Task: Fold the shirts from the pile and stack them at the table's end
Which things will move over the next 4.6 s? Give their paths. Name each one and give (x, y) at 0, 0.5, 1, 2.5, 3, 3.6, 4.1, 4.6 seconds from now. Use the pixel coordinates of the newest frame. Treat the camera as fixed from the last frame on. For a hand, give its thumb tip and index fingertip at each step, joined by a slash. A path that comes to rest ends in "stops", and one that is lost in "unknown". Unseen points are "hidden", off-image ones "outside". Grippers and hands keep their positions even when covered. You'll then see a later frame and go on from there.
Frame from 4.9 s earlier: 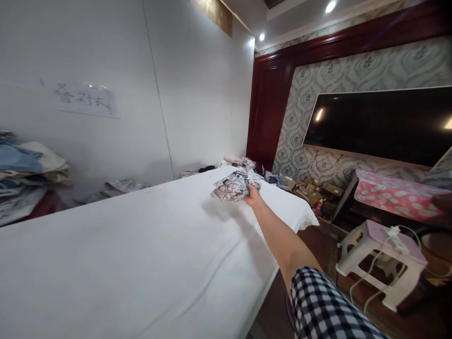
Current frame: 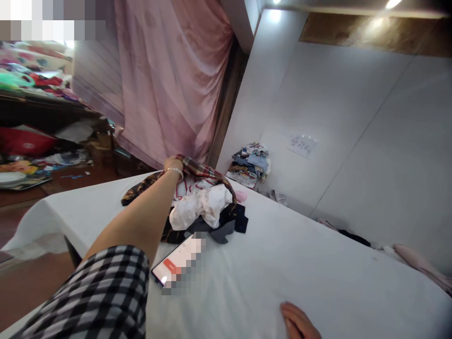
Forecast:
red and brown plaid shirt: hidden hidden (297, 267) (309, 245) (349, 189) (343, 290) (326, 280) (355, 301)

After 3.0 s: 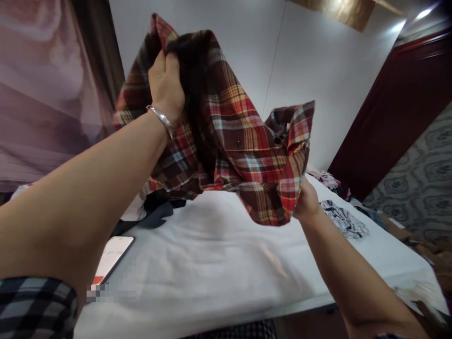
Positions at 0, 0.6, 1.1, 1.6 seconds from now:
red and brown plaid shirt: (219, 132) (260, 207) (250, 207) (261, 209)
right hand: (293, 164)/(279, 162) (304, 212)/(303, 208) (273, 229)/(269, 219) unknown

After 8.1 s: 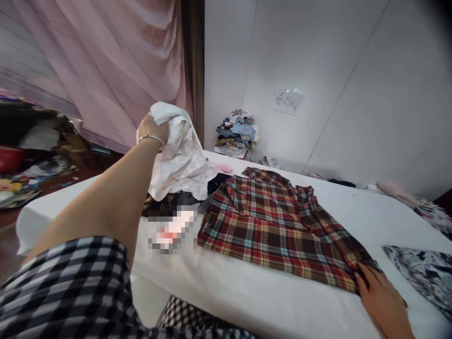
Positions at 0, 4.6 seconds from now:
red and brown plaid shirt: (275, 226) (260, 220)
plain white shirt: (178, 155) (200, 170)
left hand: (172, 125)/(158, 126) (235, 233)/(235, 221)
right hand: (357, 274)/(357, 264) (309, 213)/(318, 209)

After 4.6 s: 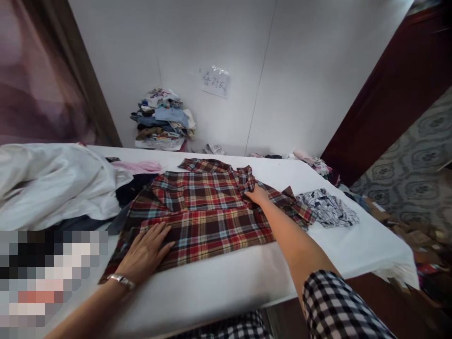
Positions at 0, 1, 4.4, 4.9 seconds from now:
red and brown plaid shirt: (205, 215) (205, 215) (198, 210) (195, 210)
left hand: (169, 244)/(170, 229) (243, 249)/(245, 223) unknown
right hand: (246, 193)/(253, 187) (231, 259)/(233, 257) (301, 226)/(300, 215) (305, 225)/(300, 221)

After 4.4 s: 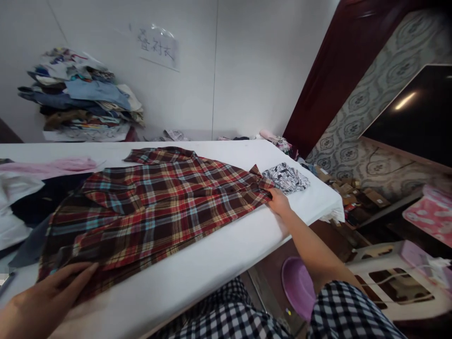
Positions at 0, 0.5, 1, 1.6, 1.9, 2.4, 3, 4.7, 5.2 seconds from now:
red and brown plaid shirt: (159, 207) (156, 208) (168, 207) (177, 207) (172, 207) (172, 207) (172, 207) (186, 211) (192, 202)
right hand: (266, 199)/(266, 190) (270, 198)/(265, 195) (249, 194)/(247, 191) (244, 195)/(241, 193) (217, 207)/(213, 195) (214, 210)/(214, 197) (194, 214)/(196, 200) stops

